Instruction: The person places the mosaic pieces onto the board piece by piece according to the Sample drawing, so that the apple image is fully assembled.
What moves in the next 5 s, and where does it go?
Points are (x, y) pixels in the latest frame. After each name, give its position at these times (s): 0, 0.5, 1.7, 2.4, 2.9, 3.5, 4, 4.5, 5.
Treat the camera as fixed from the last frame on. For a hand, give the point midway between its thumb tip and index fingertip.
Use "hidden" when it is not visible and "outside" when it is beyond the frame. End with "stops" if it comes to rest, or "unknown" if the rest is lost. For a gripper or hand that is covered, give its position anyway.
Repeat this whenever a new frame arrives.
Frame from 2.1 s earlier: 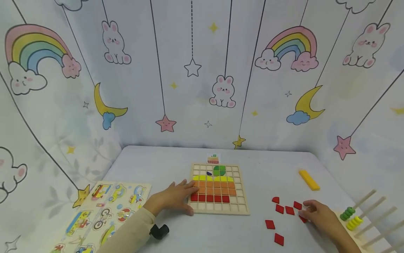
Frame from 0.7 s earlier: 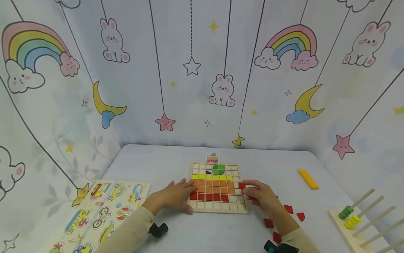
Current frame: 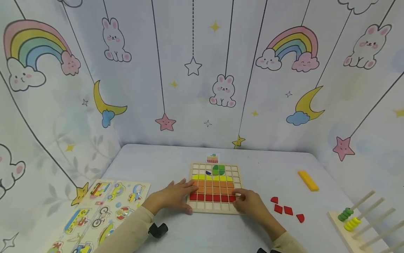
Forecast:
red quarter-circle mosaic tile: (274, 200) (274, 200) (277, 193) (261, 183) (225, 181) (193, 202) stops
right hand: (235, 198) (284, 192) (279, 191) (262, 176) (228, 179) (195, 202) (194, 204) (222, 193) (300, 198)

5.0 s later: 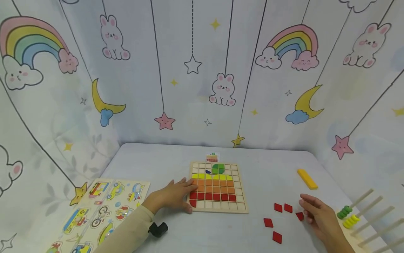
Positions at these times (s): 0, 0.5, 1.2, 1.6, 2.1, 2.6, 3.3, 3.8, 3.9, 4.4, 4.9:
red square mosaic tile: (288, 208) (288, 208) (290, 209) (287, 195) (252, 183) (228, 184) (201, 202) stops
right hand: (300, 197) (298, 202) (288, 210) (285, 195) (255, 180) (230, 185) (201, 204) (214, 201) (229, 195) (279, 204) (280, 201)

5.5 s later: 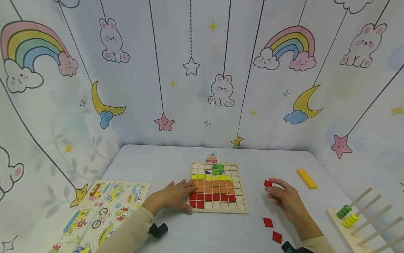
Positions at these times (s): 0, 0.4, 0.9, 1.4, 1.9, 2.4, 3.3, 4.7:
red square mosaic tile: (268, 183) (247, 180) (209, 203) stops
red square mosaic tile: (268, 223) (268, 223) (268, 223) (268, 223) (268, 223) (268, 223) (268, 205) (217, 204)
right hand: (271, 183) (249, 181) (210, 205) (210, 210) (212, 212) (271, 212) (267, 205) (220, 208)

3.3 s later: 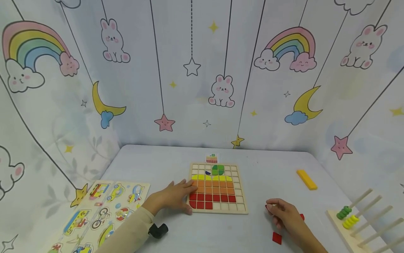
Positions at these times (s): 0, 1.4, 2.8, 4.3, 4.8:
red square mosaic tile: (268, 206) (217, 205) stops
red square mosaic tile: (277, 238) (277, 238) (279, 236) (224, 205) (225, 206)
right hand: (267, 205) (220, 209) (277, 240) (225, 207) (258, 207)

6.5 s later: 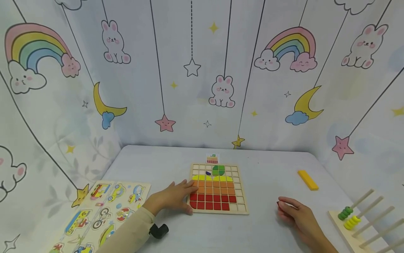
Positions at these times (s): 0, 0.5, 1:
red quarter-circle mosaic tile: (279, 204) (238, 200) hidden
right hand: (279, 201) (242, 200) unknown

